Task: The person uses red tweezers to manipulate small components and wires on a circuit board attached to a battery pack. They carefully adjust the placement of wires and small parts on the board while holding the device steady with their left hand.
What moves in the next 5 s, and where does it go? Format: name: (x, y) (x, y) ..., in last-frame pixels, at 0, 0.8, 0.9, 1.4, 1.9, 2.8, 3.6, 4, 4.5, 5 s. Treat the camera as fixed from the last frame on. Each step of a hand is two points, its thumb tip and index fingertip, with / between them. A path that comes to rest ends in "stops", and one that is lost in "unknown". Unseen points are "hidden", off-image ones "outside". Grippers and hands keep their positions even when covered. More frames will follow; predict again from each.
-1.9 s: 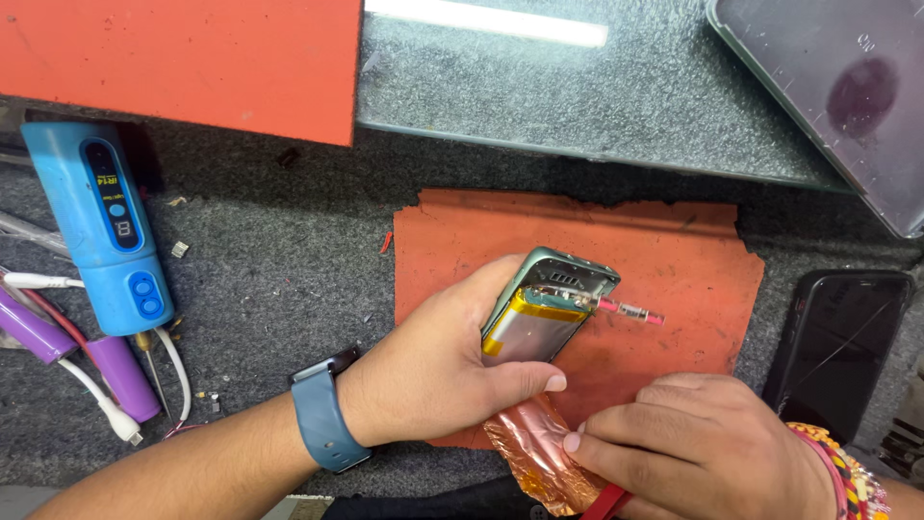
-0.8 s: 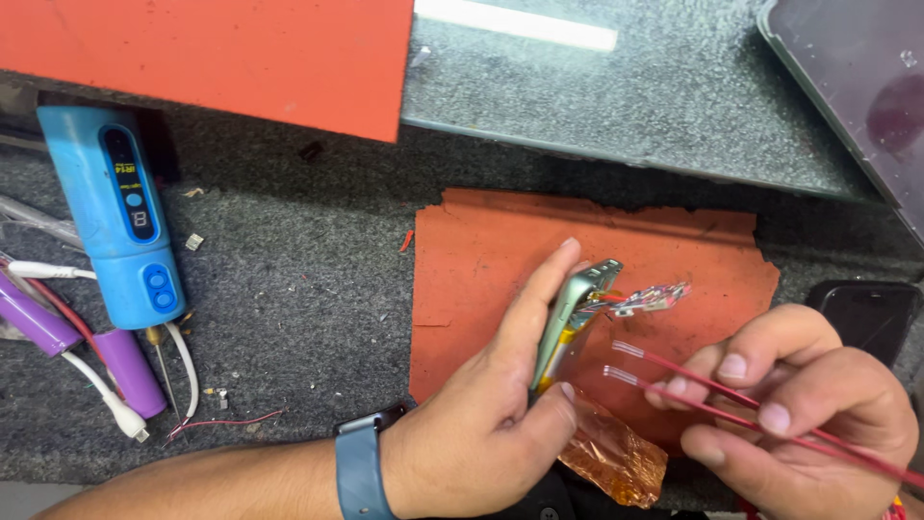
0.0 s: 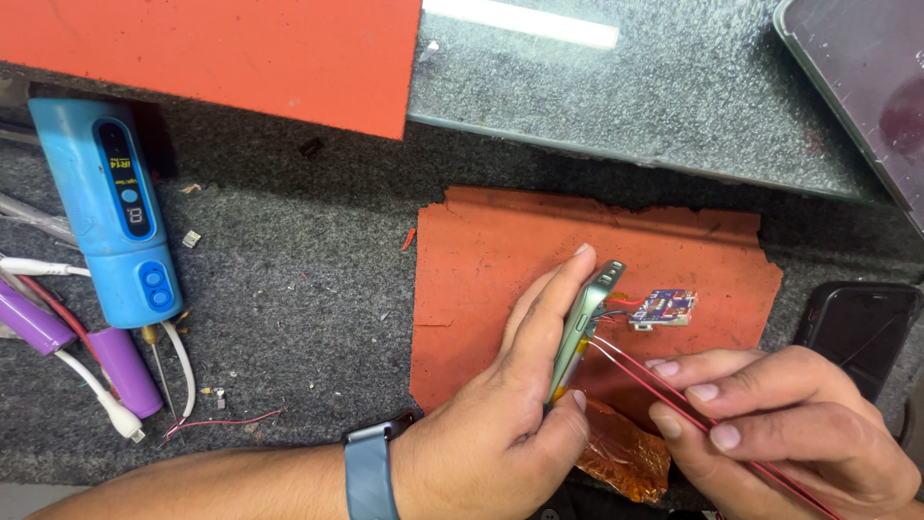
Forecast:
opened power bank with circuit board and copper foil: (580, 329) (584, 337) (584, 337) (573, 334) (598, 333) (611, 335) (577, 319) (595, 306) (576, 301) (574, 303)
red tweezers: (722, 433) (715, 438) (716, 439) (753, 426) (812, 471) (716, 350) (810, 325) (758, 370) (696, 367) (596, 421)
small green tape strip: hidden hidden hidden hidden hidden hidden (694, 304) (688, 337) (667, 324) (652, 329)
left hand: (568, 411)/(571, 253) (565, 413)/(588, 255) (563, 413)/(587, 261) (556, 404)/(578, 252) (585, 414)/(576, 261) (574, 414)/(603, 272) (557, 376)/(557, 222) (559, 328)/(603, 221) (552, 329)/(586, 271) (555, 329)/(583, 266)
right hand: (664, 417)/(723, 423) (656, 408)/(713, 429) (658, 407)/(708, 427) (687, 383)/(748, 416) (706, 392)/(690, 397) (638, 338)/(631, 331) (721, 309)/(717, 313) (698, 333)/(707, 318) (671, 334)/(673, 309) (621, 414)/(601, 375)

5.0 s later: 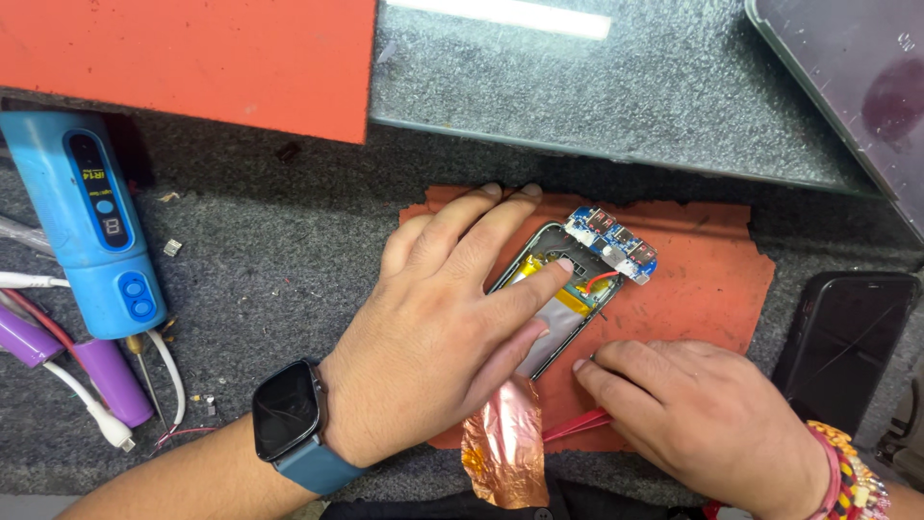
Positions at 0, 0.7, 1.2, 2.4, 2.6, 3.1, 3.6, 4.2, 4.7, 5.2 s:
red tweezers: (585, 425) (614, 383) (600, 374) (652, 398) (717, 410) (609, 368) (629, 359) (781, 364) (716, 399) (710, 404)
left hand: (538, 332)/(564, 269) (537, 323)/(543, 260) (538, 322)/(546, 269) (541, 339)/(548, 264) stops
right hand: (611, 417)/(590, 378) (614, 378)/(592, 301) (609, 375)/(588, 295) (624, 364)/(617, 329) (648, 344)/(643, 311) (607, 350)/(588, 292) (612, 340)/(593, 279) (795, 333)/(714, 334) (634, 357)/(668, 353) (624, 362)/(658, 361)

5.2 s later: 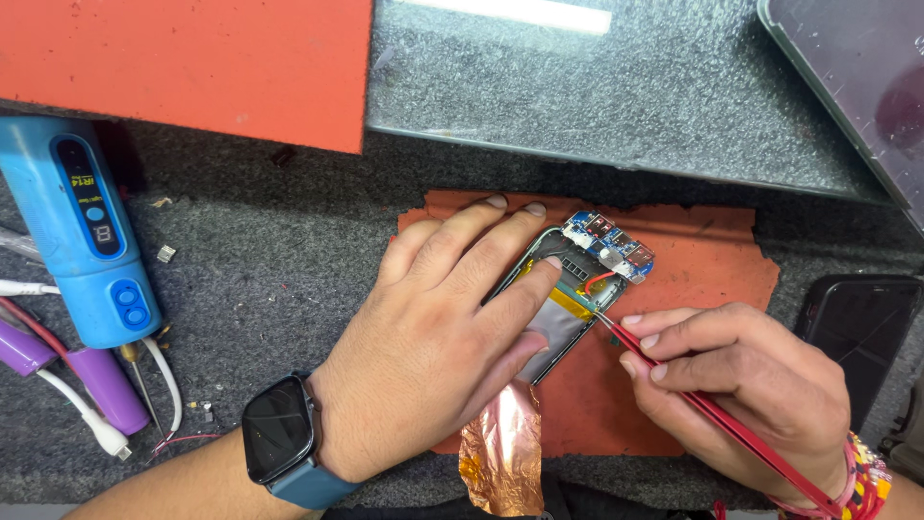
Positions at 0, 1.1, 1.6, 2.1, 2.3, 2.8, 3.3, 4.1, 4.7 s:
opened power bank with circuit board and copper foil: (557, 308) (557, 309) (553, 307) (564, 326) (567, 326) (564, 326) (569, 334) stops
red tweezers: (718, 415) (687, 429) (655, 405) (682, 393) (761, 442) (622, 384) (726, 385) (614, 449) (675, 427)
small green tape strip: (614, 338) (614, 338) (614, 338) (614, 338) (614, 338) (644, 324) (675, 310) (591, 385) (596, 396)
left hand: (538, 351)/(549, 265) (539, 350)/(556, 276) (535, 353)/(547, 271) (540, 373)/(567, 300) (541, 374)/(567, 300) (541, 371)/(571, 297) stops
right hand: (629, 369)/(664, 369) (612, 372)/(626, 375) (613, 365)/(616, 376) (634, 368)/(641, 382) (673, 356)/(664, 347) (641, 353)/(602, 325) (696, 306)/(698, 302) (628, 448)/(603, 403) (649, 419)/(649, 398)

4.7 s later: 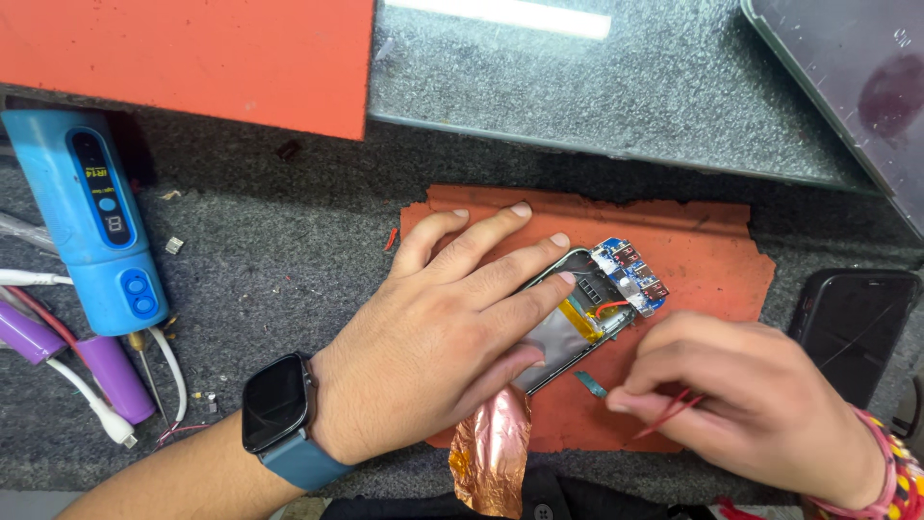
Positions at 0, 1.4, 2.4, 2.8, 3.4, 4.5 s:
red tweezers: (668, 415) (708, 388) (713, 389) (703, 376) (705, 358) (725, 318)
left hand: (533, 359)/(570, 282) (532, 360)/(567, 280) (540, 357)/(567, 281) (538, 357)/(569, 282) (547, 380)/(567, 281) (540, 366)/(569, 266)
right hand: (643, 407)/(643, 387) (626, 366)/(666, 367) (641, 360)/(658, 357) (627, 348)/(652, 336) (645, 357)/(661, 347) (665, 326)/(681, 304)

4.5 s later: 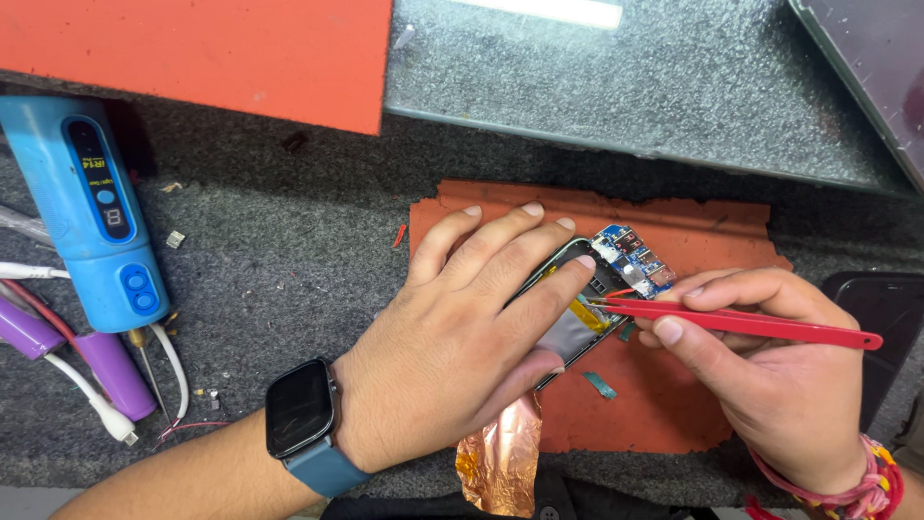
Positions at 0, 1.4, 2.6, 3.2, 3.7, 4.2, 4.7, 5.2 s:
red tweezers: (736, 321) (729, 311) (729, 315) (729, 315) (731, 307) (743, 369) (797, 374) (638, 397)
left hand: (551, 368)/(585, 266) (554, 367)/(584, 274) (556, 367)/(580, 277) (555, 369)/(583, 286) (555, 368)/(596, 274) (556, 373)/(587, 293) stops
right hand: (675, 327)/(692, 306) (686, 314)/(700, 295) (672, 317)/(695, 300) (673, 315)/(694, 299) (682, 314)/(704, 294) (666, 357)/(697, 342) (751, 363)/(780, 359) (590, 353)/(604, 318)

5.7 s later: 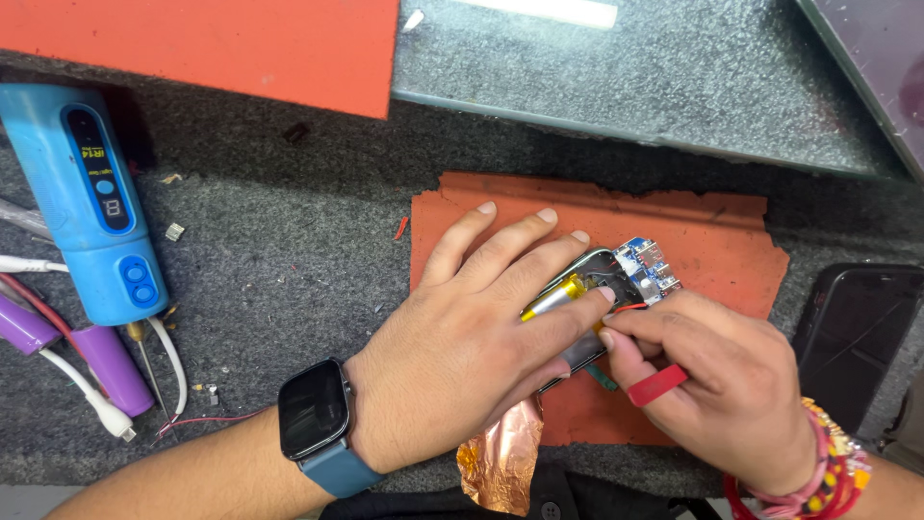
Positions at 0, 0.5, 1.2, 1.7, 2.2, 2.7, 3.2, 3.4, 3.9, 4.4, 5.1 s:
red tweezers: (660, 383) (670, 418) (647, 408) (642, 402) (633, 370) (639, 366) (638, 412) (628, 407) (631, 396) (618, 392) (788, 359)
left hand: (563, 373)/(605, 301) (562, 377)/(602, 302) (557, 376)/(595, 306) (562, 378)/(594, 306) (552, 367)/(587, 306) (552, 367)/(582, 305) (556, 371)/(588, 304) (553, 369)/(586, 303) (554, 368)/(584, 304) (552, 370)/(586, 301) (550, 368)/(587, 297)
right hand: (611, 342)/(615, 319) (661, 361)/(625, 331) (651, 355)/(613, 322) (606, 356)/(619, 336) (597, 343)/(616, 334) (600, 339)/(614, 330) (649, 362)/(605, 328) (641, 357)/(598, 327) (647, 350)/(605, 321) (641, 350)/(602, 322) (768, 339)/(750, 322)

